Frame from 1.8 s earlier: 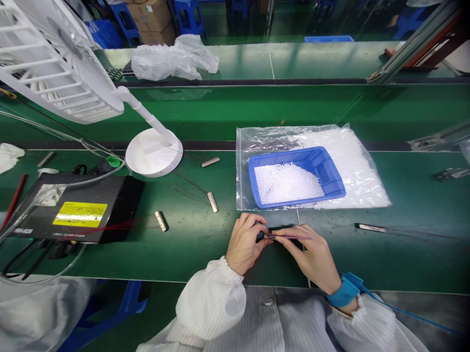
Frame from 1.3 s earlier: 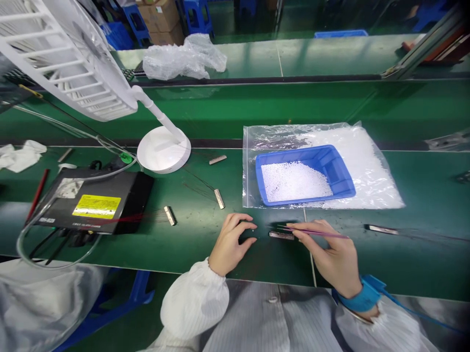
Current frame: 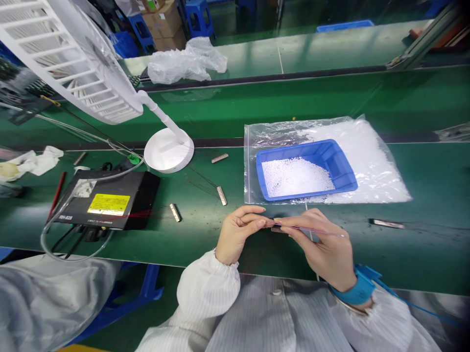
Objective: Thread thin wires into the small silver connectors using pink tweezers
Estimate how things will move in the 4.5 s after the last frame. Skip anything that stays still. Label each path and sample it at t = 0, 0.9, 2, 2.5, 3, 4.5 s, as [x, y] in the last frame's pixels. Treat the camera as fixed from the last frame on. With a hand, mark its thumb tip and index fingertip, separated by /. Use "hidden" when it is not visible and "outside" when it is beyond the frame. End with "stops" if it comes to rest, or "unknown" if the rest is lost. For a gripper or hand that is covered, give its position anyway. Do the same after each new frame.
pink tweezers: [307, 230] [296, 227] [295, 230] [292, 227] [294, 229] [301, 166]
left hand: [267, 221]/[264, 212] [277, 232]/[275, 227] stops
right hand: [286, 228]/[278, 225] [286, 229]/[281, 227] [286, 233]/[281, 229] [284, 228]/[280, 228] [285, 231]/[280, 229] [294, 169]/[293, 169]

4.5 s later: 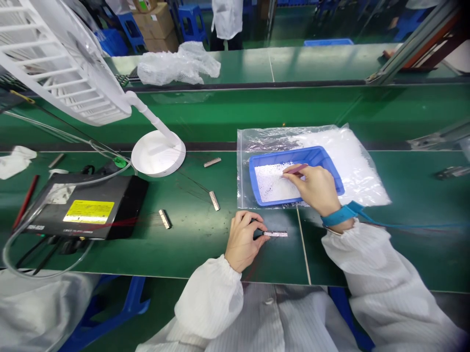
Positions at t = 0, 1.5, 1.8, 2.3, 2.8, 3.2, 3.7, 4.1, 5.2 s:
pink tweezers: [292, 171] [300, 209] [291, 229] [290, 231] [289, 231] [290, 232] [290, 233] [289, 232] [286, 233]
right hand: [286, 174]/[285, 175] [288, 212]/[283, 209] [282, 231]/[277, 230] [279, 234]/[275, 232] [278, 234]/[273, 233] [282, 234]/[276, 231] [281, 235]/[276, 234] [279, 234]/[275, 234] [275, 234]/[272, 234]

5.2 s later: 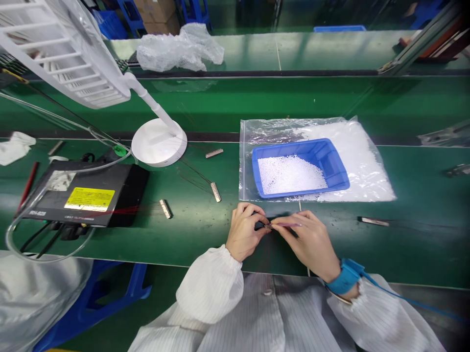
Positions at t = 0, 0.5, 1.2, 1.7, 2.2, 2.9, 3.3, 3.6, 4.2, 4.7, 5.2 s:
pink tweezers: [287, 225] [286, 222] [321, 206] [292, 171] [287, 168] [308, 179] [295, 218] [290, 220] [292, 221] [293, 220] [293, 217]
right hand: [276, 226]/[273, 226] [277, 225]/[275, 226] [300, 208]/[295, 204] [283, 175]/[282, 176] [280, 172]/[279, 173] [293, 183]/[289, 184] [286, 221]/[280, 220] [279, 222]/[276, 223] [282, 223]/[278, 223] [284, 222]/[280, 224] [282, 219]/[279, 218]

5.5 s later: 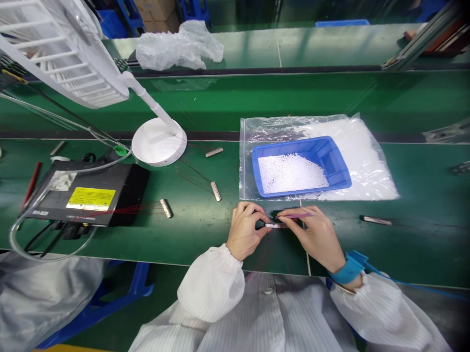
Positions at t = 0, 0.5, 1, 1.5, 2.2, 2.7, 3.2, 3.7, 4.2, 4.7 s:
pink tweezers: [294, 216] [292, 221] [293, 223] [291, 222] [290, 221] [288, 223] [315, 187] [286, 171] [284, 171] [287, 169]
right hand: [282, 218]/[280, 218] [282, 225]/[279, 223] [283, 224]/[278, 221] [282, 224]/[278, 224] [281, 224]/[278, 224] [278, 225]/[275, 225] [299, 190]/[296, 188] [277, 175]/[277, 176] stops

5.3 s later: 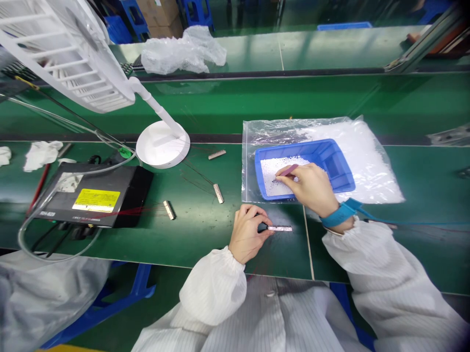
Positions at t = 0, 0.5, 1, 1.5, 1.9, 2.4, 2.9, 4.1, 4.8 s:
pink tweezers: [286, 172] [287, 172] [287, 173] [287, 173] [318, 202] [296, 221] [296, 223] [292, 225] [287, 225]
right hand: [277, 177]/[279, 178] [278, 177]/[280, 178] [278, 177]/[280, 179] [278, 177]/[279, 178] [300, 206]/[296, 205] [285, 225]/[281, 226] [286, 226]/[283, 227] [284, 226]/[281, 227] [280, 225]/[275, 227]

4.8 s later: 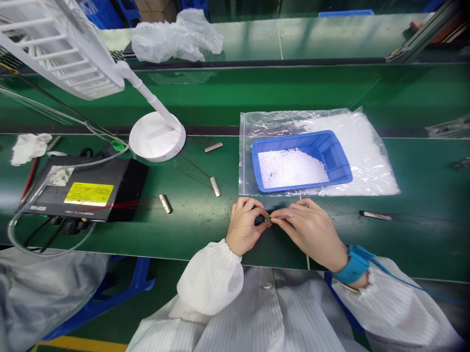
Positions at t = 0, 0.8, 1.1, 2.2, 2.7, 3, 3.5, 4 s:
pink tweezers: [283, 217] [298, 201] [290, 210] [320, 192] [285, 165] stops
right hand: [277, 216]/[272, 219] [285, 206]/[282, 207] [280, 213]/[278, 214] [299, 196]/[296, 192] [275, 169]/[275, 172] stops

